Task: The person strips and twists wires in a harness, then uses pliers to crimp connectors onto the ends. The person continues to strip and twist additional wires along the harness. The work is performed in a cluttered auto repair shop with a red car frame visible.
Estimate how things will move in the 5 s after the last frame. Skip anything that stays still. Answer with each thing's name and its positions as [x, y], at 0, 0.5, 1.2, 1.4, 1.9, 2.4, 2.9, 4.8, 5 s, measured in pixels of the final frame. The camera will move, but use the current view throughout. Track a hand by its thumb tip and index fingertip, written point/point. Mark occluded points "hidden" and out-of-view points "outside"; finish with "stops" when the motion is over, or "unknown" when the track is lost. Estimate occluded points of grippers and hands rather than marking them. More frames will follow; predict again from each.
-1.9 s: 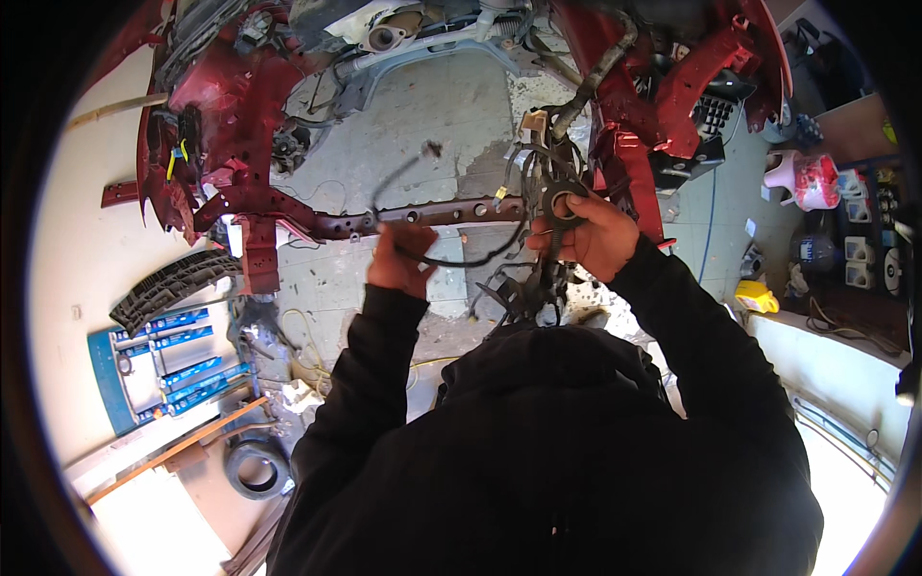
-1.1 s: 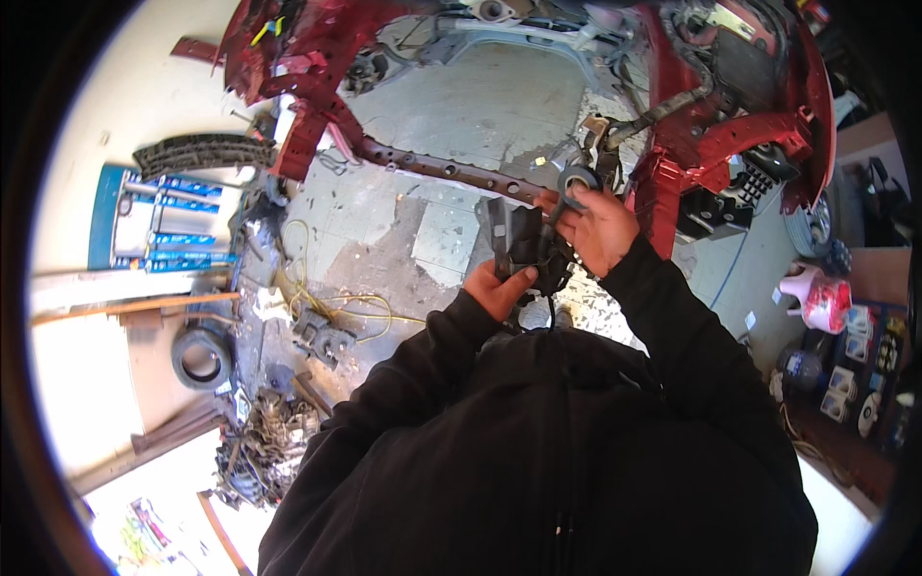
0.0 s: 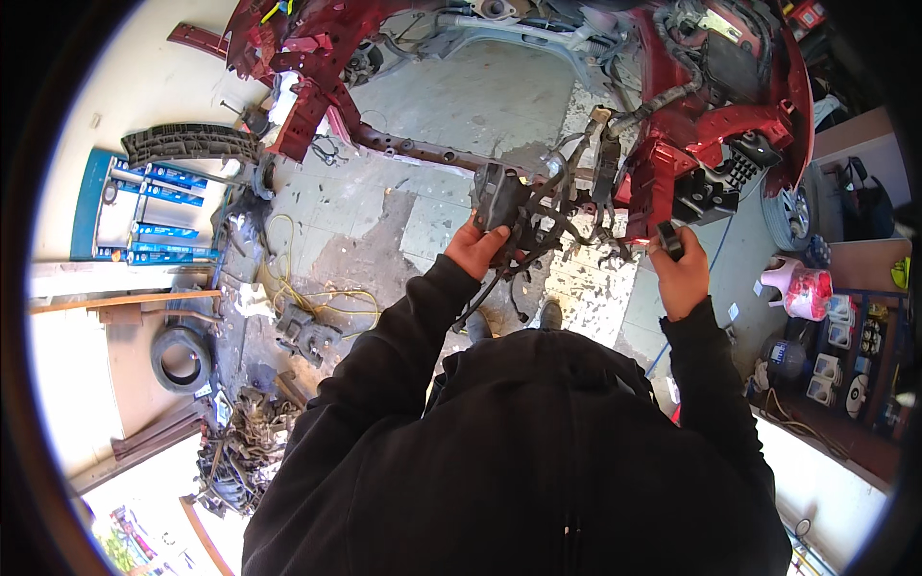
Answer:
black wiring harness: [547, 213] [545, 206] [560, 192] [545, 203] [547, 200] [563, 198] [565, 200] [596, 190] [598, 185]
black tape roll: [668, 239] [560, 204] [581, 212] [609, 218] [653, 212] [661, 212] stops
black metal bracket: [498, 200] [510, 200] [529, 198] [494, 198] [491, 201] [513, 191] [519, 196] [594, 236] [598, 237]
left hand: [505, 227]/[512, 220] [523, 240]/[527, 227] [524, 226]/[527, 221] [501, 221]/[505, 216] [498, 232]/[501, 224] [520, 229]/[521, 216] [528, 238]/[525, 227] [592, 259]/[586, 253] [583, 250]/[582, 253]
right hand: [651, 244]/[659, 242] [546, 212]/[553, 205] [572, 236]/[573, 219] [604, 239]/[601, 218] [638, 213]/[654, 210] [652, 214]/[665, 216] [653, 209]/[672, 200] [597, 241]/[582, 230] [598, 243]/[583, 230]

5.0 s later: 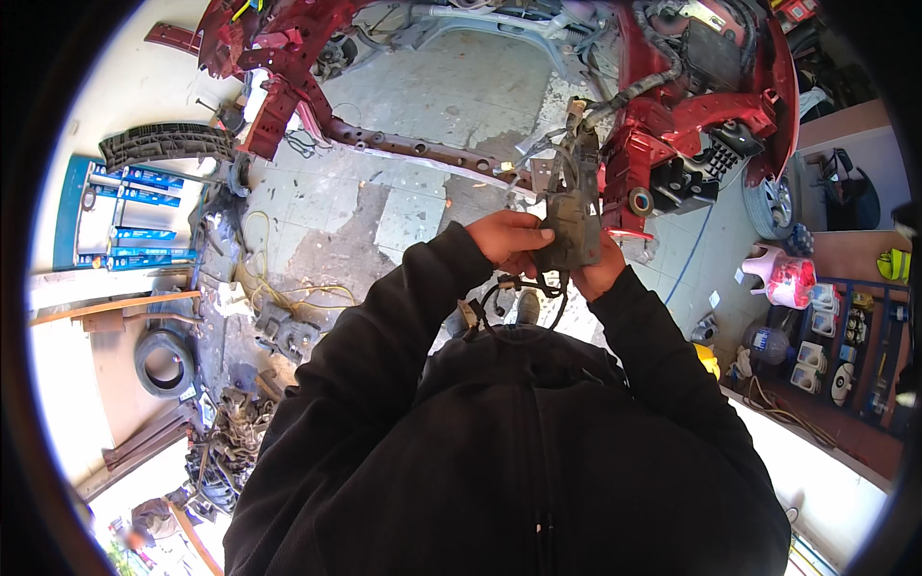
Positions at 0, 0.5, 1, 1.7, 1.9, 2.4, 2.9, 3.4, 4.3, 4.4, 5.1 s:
black wiring harness: [569, 176] [572, 170] [570, 207] [567, 210] [569, 209] [568, 214] [562, 210] [564, 184] [538, 203] [539, 206] [517, 200]
black metal bracket: [569, 229] [563, 232] [529, 220] [380, 253] [365, 260] [397, 251] [431, 269] hidden hidden hidden hidden
small black strip: hidden hidden hidden hidden hidden hidden hidden hidden [538, 219] [536, 226] [680, 241]
left hand: [552, 243]/[553, 246] [542, 248]/[528, 242] [511, 234]/[499, 228] [391, 262]/[404, 291] [382, 273]/[395, 298] [402, 275]/[408, 291] [403, 274]/[406, 279] [587, 272]/[591, 212] [507, 247]/[508, 236] [509, 241]/[509, 235] [490, 230]/[490, 231]
right hand: [569, 236]/[554, 222] [554, 241]/[537, 230] [555, 241]/[547, 244] [588, 234]/[573, 242] [588, 232]/[574, 241] [586, 232]/[573, 240] [575, 234]/[565, 244] [539, 236]/[528, 234] [549, 232]/[545, 239] [550, 249]/[551, 257] [656, 252]/[649, 279]

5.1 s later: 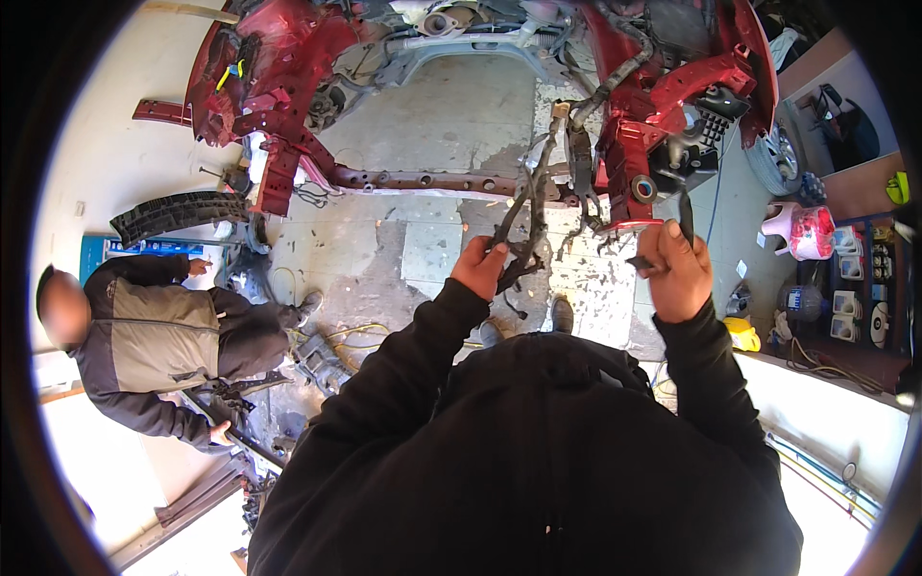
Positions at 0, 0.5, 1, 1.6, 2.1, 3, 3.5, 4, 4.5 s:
black wiring harness: [524, 213] [539, 211] [526, 216] [542, 219] [528, 225] [536, 210] [515, 179] [645, 83] [771, 148]
silver engine control module: [579, 156] [582, 156] [578, 155] [577, 154] [573, 161] [568, 150] [564, 126] [630, 110] [689, 100]
left hand: [504, 246]/[505, 248] [530, 258]/[525, 244] [505, 251]/[512, 257] [503, 249]/[503, 246] [506, 236]/[501, 228] [524, 258]/[511, 246] [492, 228]/[486, 214] [614, 79]/[597, 22] [621, 156]/[598, 128]
right hand: [661, 235]/[661, 263] [535, 247]/[547, 239] [557, 238]/[559, 251] [572, 275]/[575, 283] [631, 331]/[621, 349] [563, 141]/[526, 153] [554, 108]/[516, 115] outside [787, 41]/[774, 50]

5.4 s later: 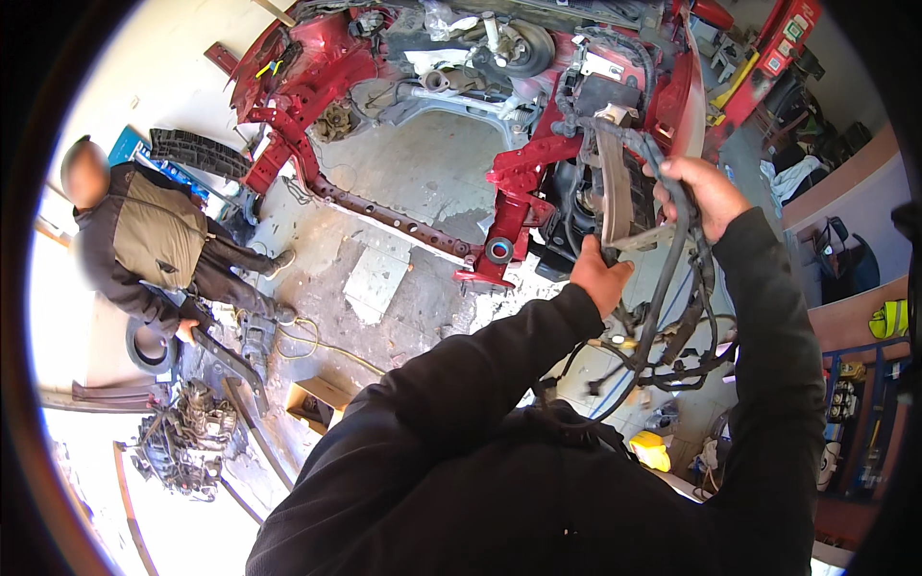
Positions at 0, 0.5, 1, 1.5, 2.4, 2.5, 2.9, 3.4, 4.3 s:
black wiring harness: [680, 259] [649, 244] [605, 232] [592, 258] [578, 291] [576, 292] [598, 307] [588, 224] [579, 217]
silver engine control module: [612, 190] [570, 205] stops
left hand: [628, 263]/[612, 247] [548, 247]/[558, 243] [567, 294]/[561, 286] [602, 300]/[588, 289] [579, 339]/[575, 342] [580, 348]/[576, 351] [549, 347]/[549, 340] [470, 303]/[454, 301] [448, 314]/[446, 286]
right hand: [664, 163]/[651, 175] [654, 258]/[647, 248] [616, 265]/[616, 254] [602, 270]/[587, 268] [588, 303]/[583, 304] [585, 304]/[583, 305] [603, 299]/[602, 300] [662, 274]/[662, 276] [693, 267]/[697, 265]

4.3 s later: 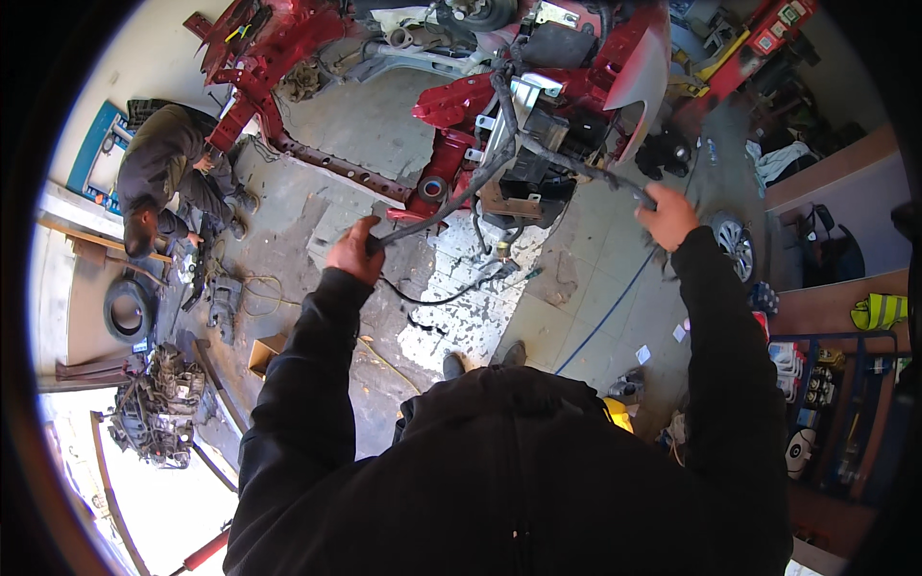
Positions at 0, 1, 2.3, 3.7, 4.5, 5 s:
black wiring harness: [511, 151] [487, 207] [518, 205] [513, 213] [498, 214] [502, 236]
left hand: [379, 253]/[377, 224] [497, 272]/[491, 285] [515, 273]/[522, 288] [499, 302]/[494, 295] [480, 291]/[471, 287] [493, 281]/[482, 274]
right hand: [643, 209]/[649, 208] [494, 219]/[493, 227] [525, 210]/[518, 221] [527, 178]/[513, 185] [502, 228]/[507, 242] [524, 295]/[504, 286]

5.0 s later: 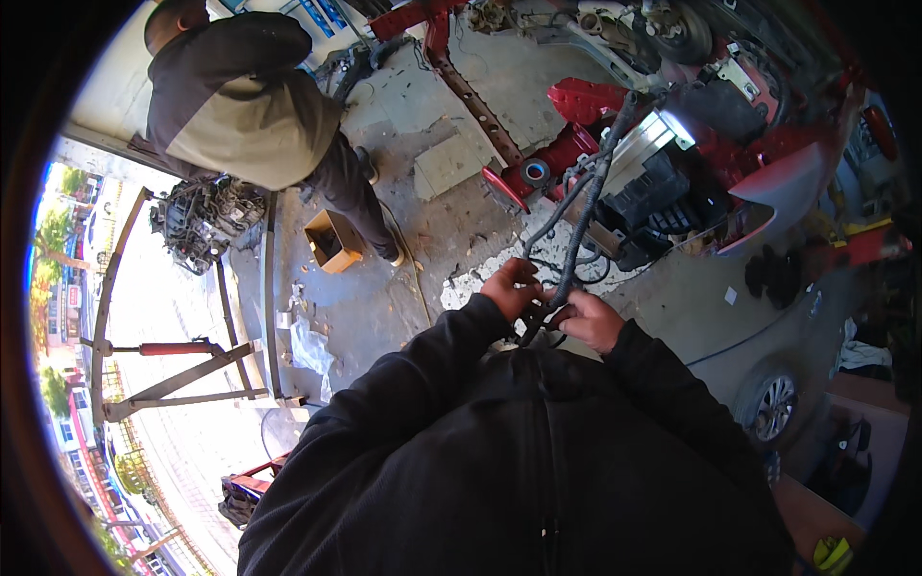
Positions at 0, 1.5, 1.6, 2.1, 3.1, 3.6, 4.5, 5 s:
black wiring harness: [572, 252] [570, 262] [573, 262] [544, 251] [525, 260] [506, 266] [525, 240] [534, 231]
left hand: [539, 286]/[535, 274] [542, 328]/[532, 320] [544, 333]/[537, 324] [517, 310]/[504, 296] [455, 335]/[461, 316] [438, 320]/[444, 302] [479, 285]/[479, 276] [479, 280]/[478, 265]
right hand: [555, 317]/[543, 298] [554, 326]/[552, 329] [559, 334]/[555, 337] [615, 317]/[623, 320] [578, 313]/[589, 304] [522, 284]/[519, 282] [451, 317]/[453, 301] [448, 315]/[446, 302]

